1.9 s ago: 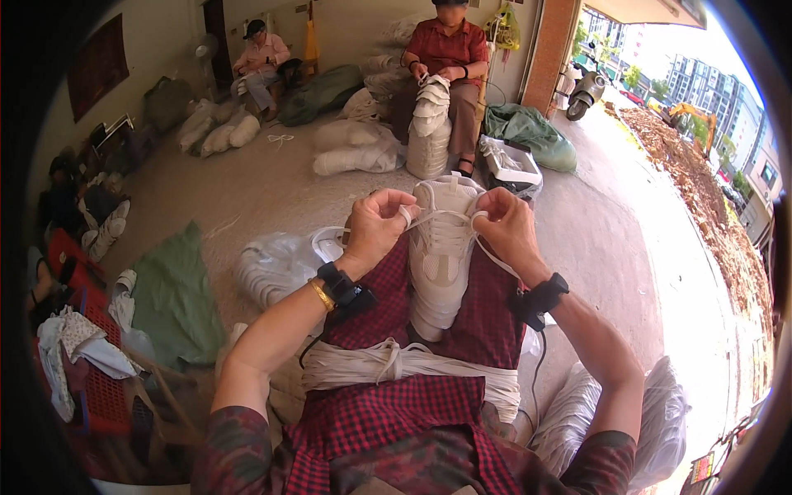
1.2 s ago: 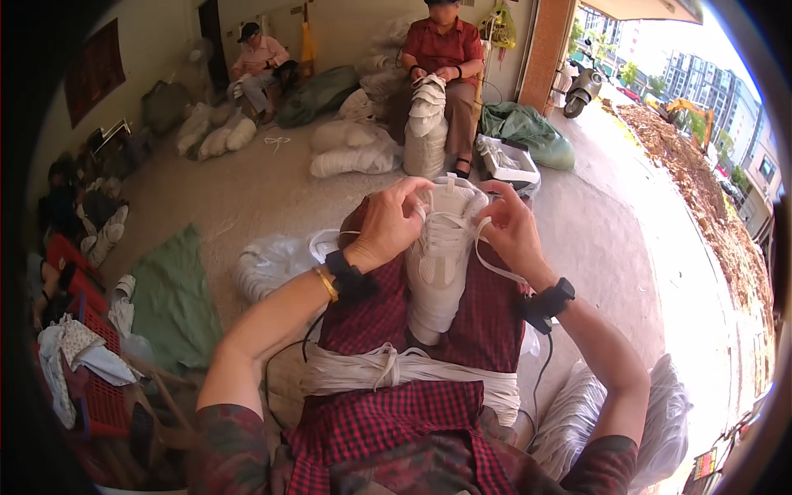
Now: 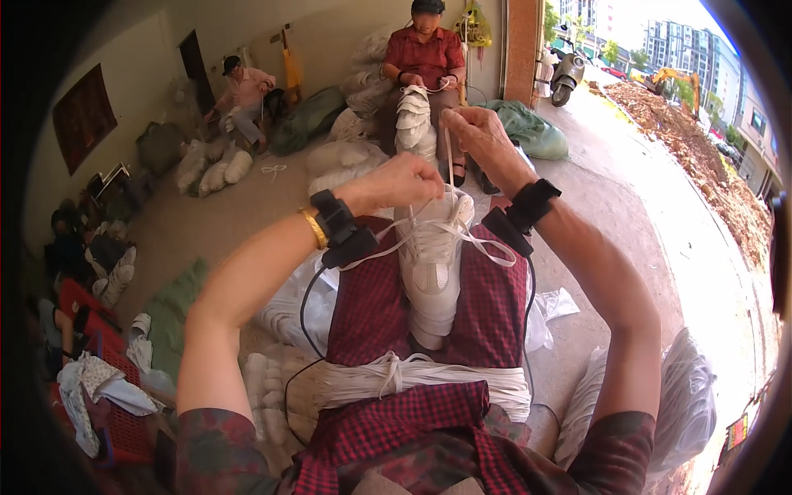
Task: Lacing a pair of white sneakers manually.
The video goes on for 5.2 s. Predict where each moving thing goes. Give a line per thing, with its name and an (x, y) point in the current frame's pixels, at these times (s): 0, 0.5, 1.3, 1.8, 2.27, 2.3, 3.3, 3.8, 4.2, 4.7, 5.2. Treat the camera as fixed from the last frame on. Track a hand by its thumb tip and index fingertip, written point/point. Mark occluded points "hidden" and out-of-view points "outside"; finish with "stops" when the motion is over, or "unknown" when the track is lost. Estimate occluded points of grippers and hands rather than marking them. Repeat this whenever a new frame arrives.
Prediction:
white shoelace: (438, 225) (431, 220) (435, 207) (432, 222) (435, 222) (434, 222) (428, 219) (432, 211) (429, 210) (430, 221) (455, 217)
left hand: (437, 193)/(434, 197) (435, 70)/(448, 87) (294, 109)/(310, 111) (402, 245)/(401, 225) (407, 228)/(390, 230) (406, 227)/(388, 229) (380, 196)/(389, 190) (322, 208)/(325, 198) (272, 219)/(272, 211) (352, 185)/(359, 179) (436, 209)/(440, 204)
right hand: (448, 115)/(450, 134) (442, 62)/(434, 75) (533, 143)/(512, 151) (477, 221)/(476, 216) (482, 234)/(480, 219) (482, 234)/(479, 219) (466, 196)/(465, 193) (521, 204)/(518, 200) (583, 189)/(581, 184) (548, 184)/(544, 180) (467, 208)/(473, 200)

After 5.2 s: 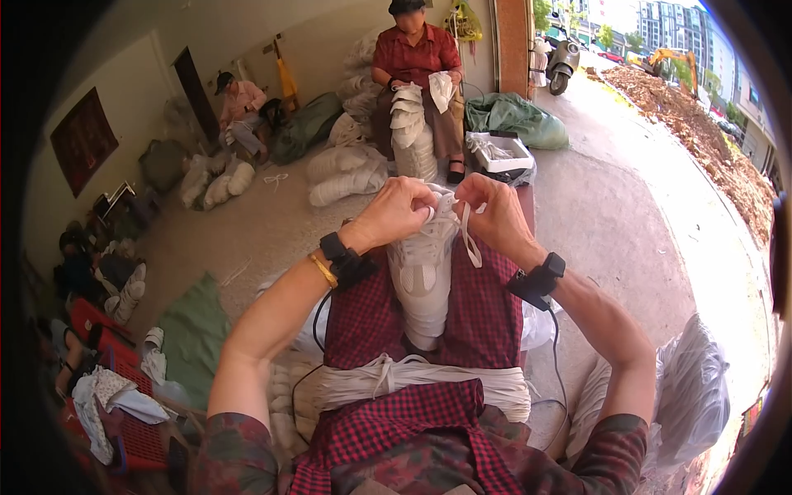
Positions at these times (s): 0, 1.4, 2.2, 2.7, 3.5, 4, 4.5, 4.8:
white shoelace: (445, 217) (412, 220) (415, 227) (415, 231) (419, 214) (415, 220) stops
left hand: (426, 209)/(430, 204) (341, 203)/(345, 195) (390, 212)/(391, 210) (391, 214)/(389, 209) (371, 204)/(376, 207) (329, 267)/(328, 236) outside/(133, 486) unknown
right hand: (457, 206)/(463, 198) (482, 222)/(467, 195) (420, 209)/(391, 183) (421, 207)/(394, 179) (476, 171)/(471, 169) (483, 235)/(490, 203) (635, 433)/(631, 395) (632, 485)/(626, 455)

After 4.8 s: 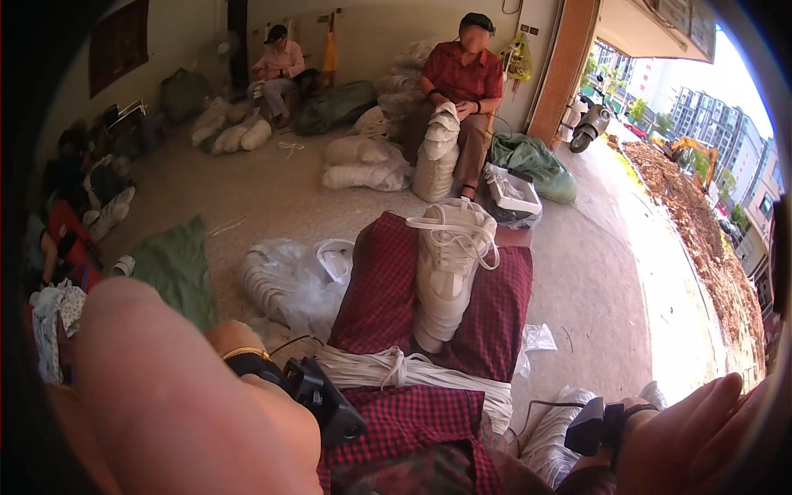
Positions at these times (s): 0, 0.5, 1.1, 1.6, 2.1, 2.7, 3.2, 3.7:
right hand: (627, 462)/(622, 440) (547, 317)/(558, 288) (462, 288)/(487, 231) (467, 298)/(492, 241) (471, 292)/(497, 235) (471, 292)/(495, 239) stops

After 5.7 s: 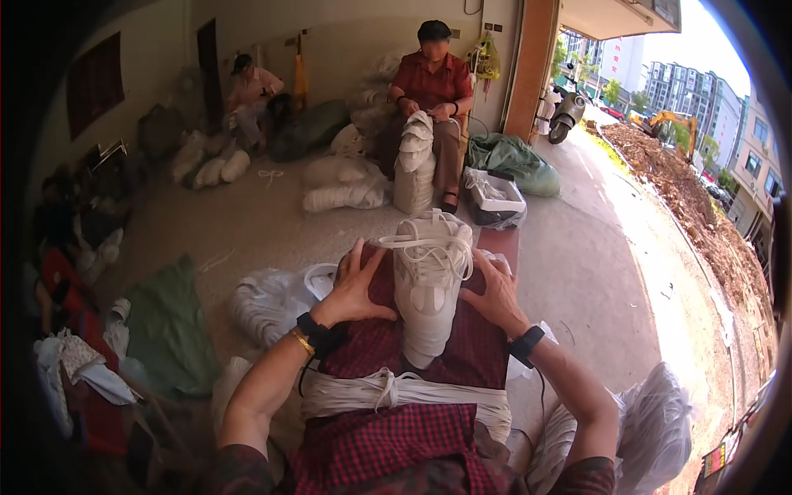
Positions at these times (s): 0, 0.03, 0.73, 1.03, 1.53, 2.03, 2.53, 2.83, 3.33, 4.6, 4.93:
left hand: (389, 320)/(379, 247) (388, 320)/(379, 248) outside outside outside outside outside unknown

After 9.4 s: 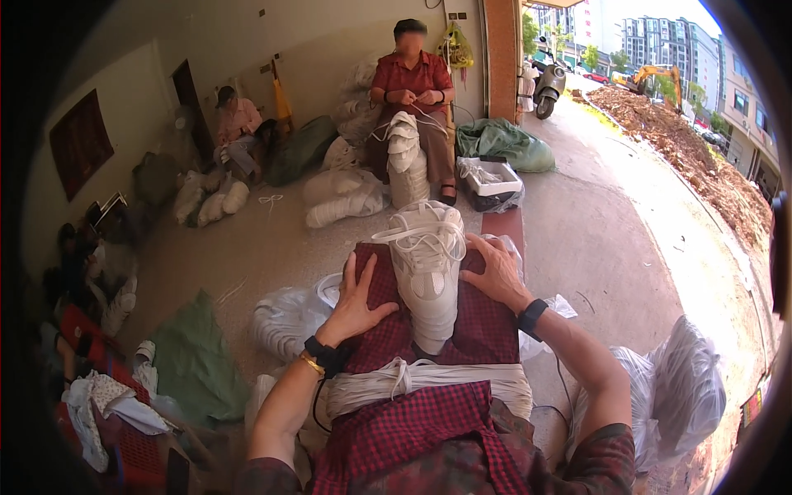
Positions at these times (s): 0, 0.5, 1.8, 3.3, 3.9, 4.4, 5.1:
white shoelace: (424, 233) (424, 233) (421, 214) (424, 250) (443, 201) (512, 108) (574, 172)
nested pair of white sneaker uppers: (428, 259) (428, 259) (426, 241) (431, 271) (435, 231) (519, 153) (556, 209)
left hand: (393, 310)/(372, 254) (389, 316)/(371, 259) (394, 315)/(375, 257) (386, 311)/(376, 255) (383, 291)/(377, 263) (401, 251)/(395, 232) (406, 229)/(419, 236)
right hand: (461, 278)/(468, 235) (478, 223)/(475, 200) (440, 208)/(448, 197) (429, 233)/(433, 215) (451, 187)/(453, 190) (541, 130)/(530, 131) (583, 193)/(572, 192)

